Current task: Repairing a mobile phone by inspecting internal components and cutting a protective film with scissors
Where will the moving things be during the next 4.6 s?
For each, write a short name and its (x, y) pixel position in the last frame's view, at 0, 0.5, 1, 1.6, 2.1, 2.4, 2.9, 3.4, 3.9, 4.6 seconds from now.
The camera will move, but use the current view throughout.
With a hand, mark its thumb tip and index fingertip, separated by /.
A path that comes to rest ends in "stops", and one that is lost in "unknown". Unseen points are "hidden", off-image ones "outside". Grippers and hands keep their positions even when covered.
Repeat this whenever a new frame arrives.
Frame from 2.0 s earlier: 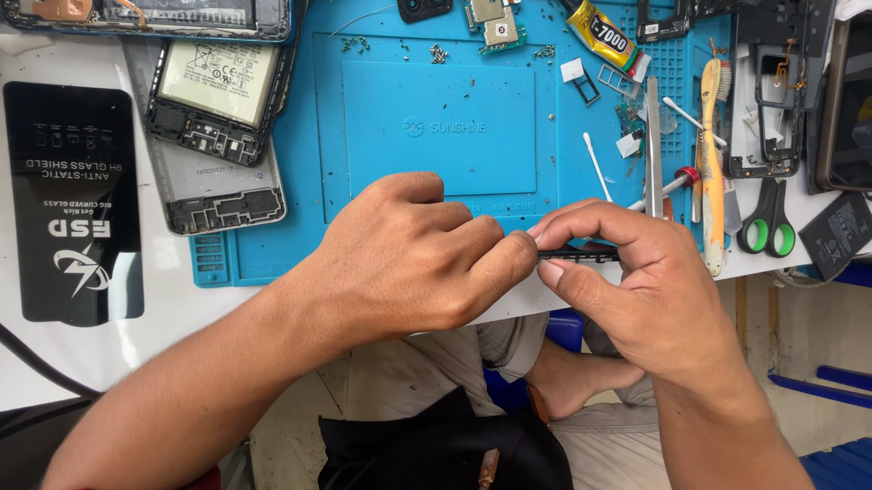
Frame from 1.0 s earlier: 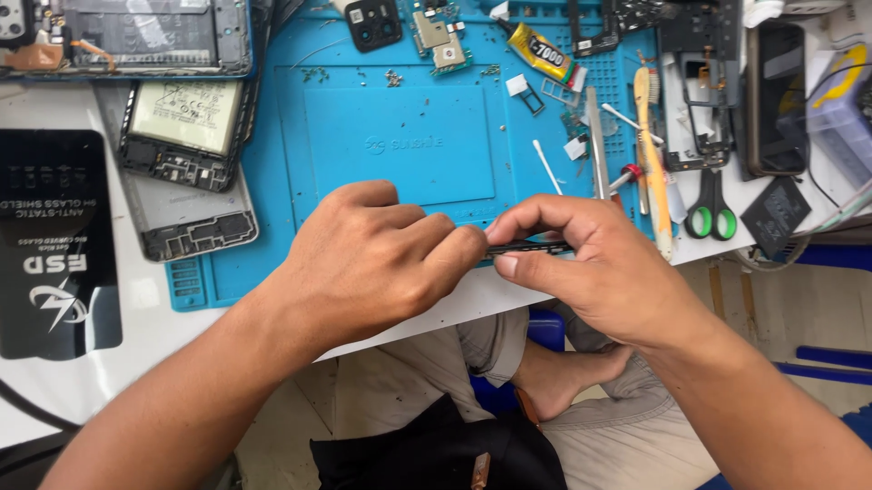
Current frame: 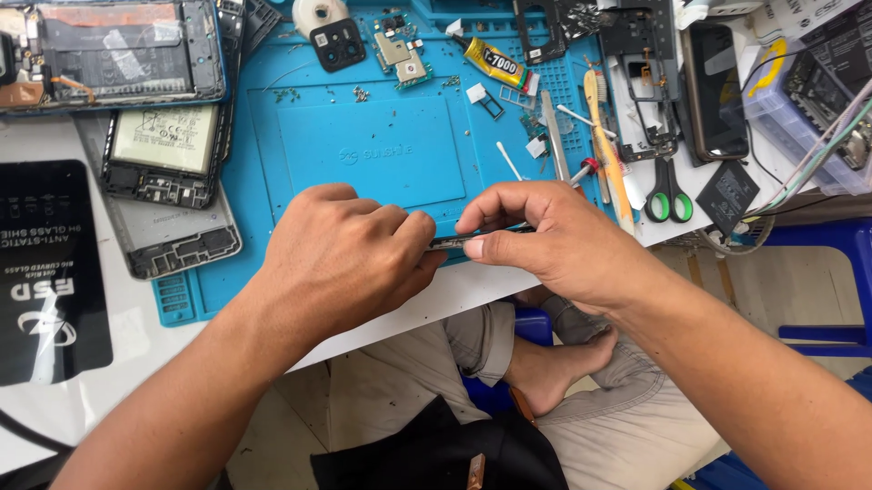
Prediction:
opened phone with exposed white battery: (444, 244) (444, 244) (446, 244) (443, 244) (444, 243) (445, 244) (445, 233) (446, 229) (417, 203) (408, 193)
left hand: (435, 240)/(388, 255) (439, 242)/(389, 257) (440, 242)/(389, 257) (440, 242)/(388, 256) (439, 243)/(389, 256) (441, 242)/(390, 257) (440, 227)/(388, 241) (438, 236)/(390, 227) (413, 205)/(382, 184) (424, 240)/(367, 172)
right hand: (467, 246)/(458, 237) (470, 247)/(460, 234) (470, 247)/(459, 233) (470, 248)/(459, 236) (470, 247)/(460, 236) (471, 247)/(461, 238) (511, 217)/(485, 197) (631, 260)/(609, 220) (679, 320)/(657, 284) (665, 336)/(645, 309)

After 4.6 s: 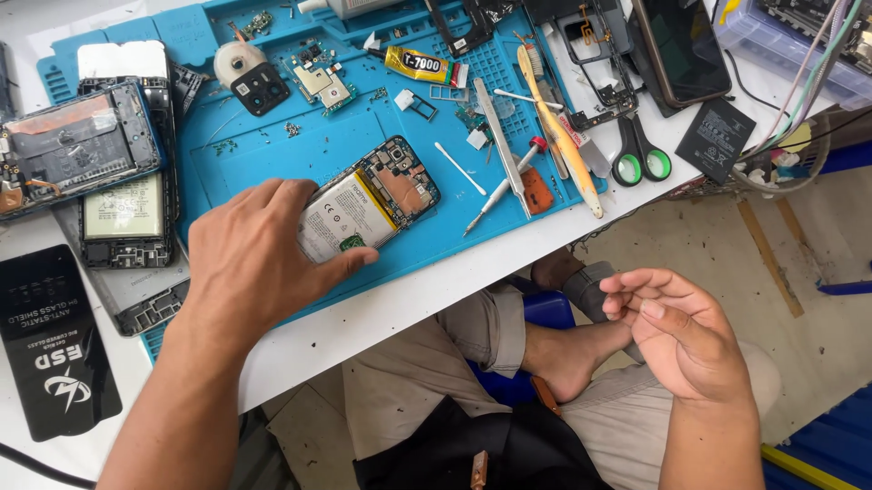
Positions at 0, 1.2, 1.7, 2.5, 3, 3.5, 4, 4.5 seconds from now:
left hand: (373, 255)/(311, 201) (370, 268)/(312, 195) (367, 267)/(313, 195) (373, 267)/(318, 211) (372, 266)/(315, 207) (375, 262)/(314, 212) (378, 266)/(325, 197) (382, 264)/(328, 193)
right hand: (649, 307)/(626, 281) (677, 304)/(654, 279) (824, 356)/(826, 336) (700, 336)/(709, 321) (652, 324)/(668, 310) (656, 336)/(670, 320) (584, 284)/(594, 270) (552, 256)/(562, 265)

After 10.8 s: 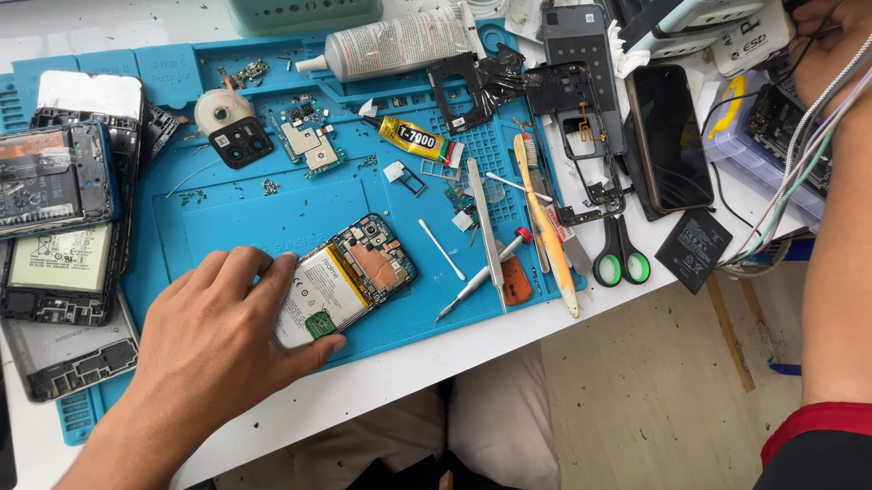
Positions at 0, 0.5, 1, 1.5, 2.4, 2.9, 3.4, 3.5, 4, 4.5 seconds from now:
right hand: (796, 35)/(798, 12) (780, 45)/(795, 17) (771, 48)/(796, 21) (779, 44)/(772, 31) (861, 33)/(857, 15) (869, 16)/(863, 4) (795, 49)/(810, 24) (792, 57)/(805, 25) (773, 45)/(794, 42) (816, 40)/(817, 43)

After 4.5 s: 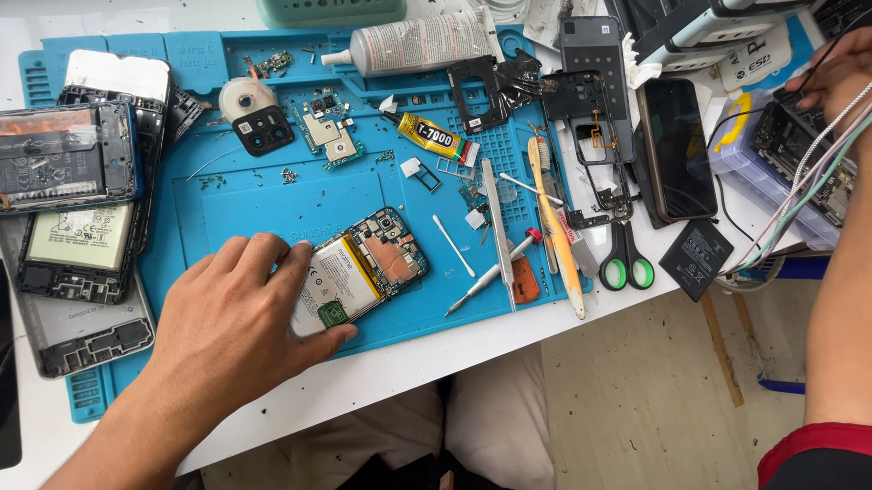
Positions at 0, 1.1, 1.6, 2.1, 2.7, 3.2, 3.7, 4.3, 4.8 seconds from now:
right hand: (819, 59)/(819, 63) (856, 48)/(861, 26) unknown

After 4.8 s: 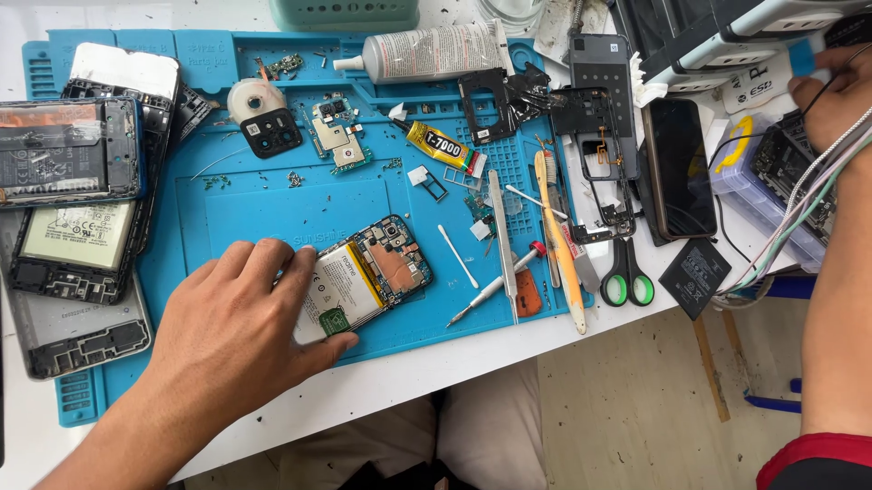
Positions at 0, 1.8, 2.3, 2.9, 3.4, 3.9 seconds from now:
blue and black screen protector packaging card: hidden hidden hidden (834, 228) (578, 352) (489, 395)
left hand: (349, 345)/(305, 258) (349, 345)/(302, 261) (352, 345)/(305, 261) (357, 336)/(307, 258) (452, 426)/(454, 346) (469, 422)/(469, 408)

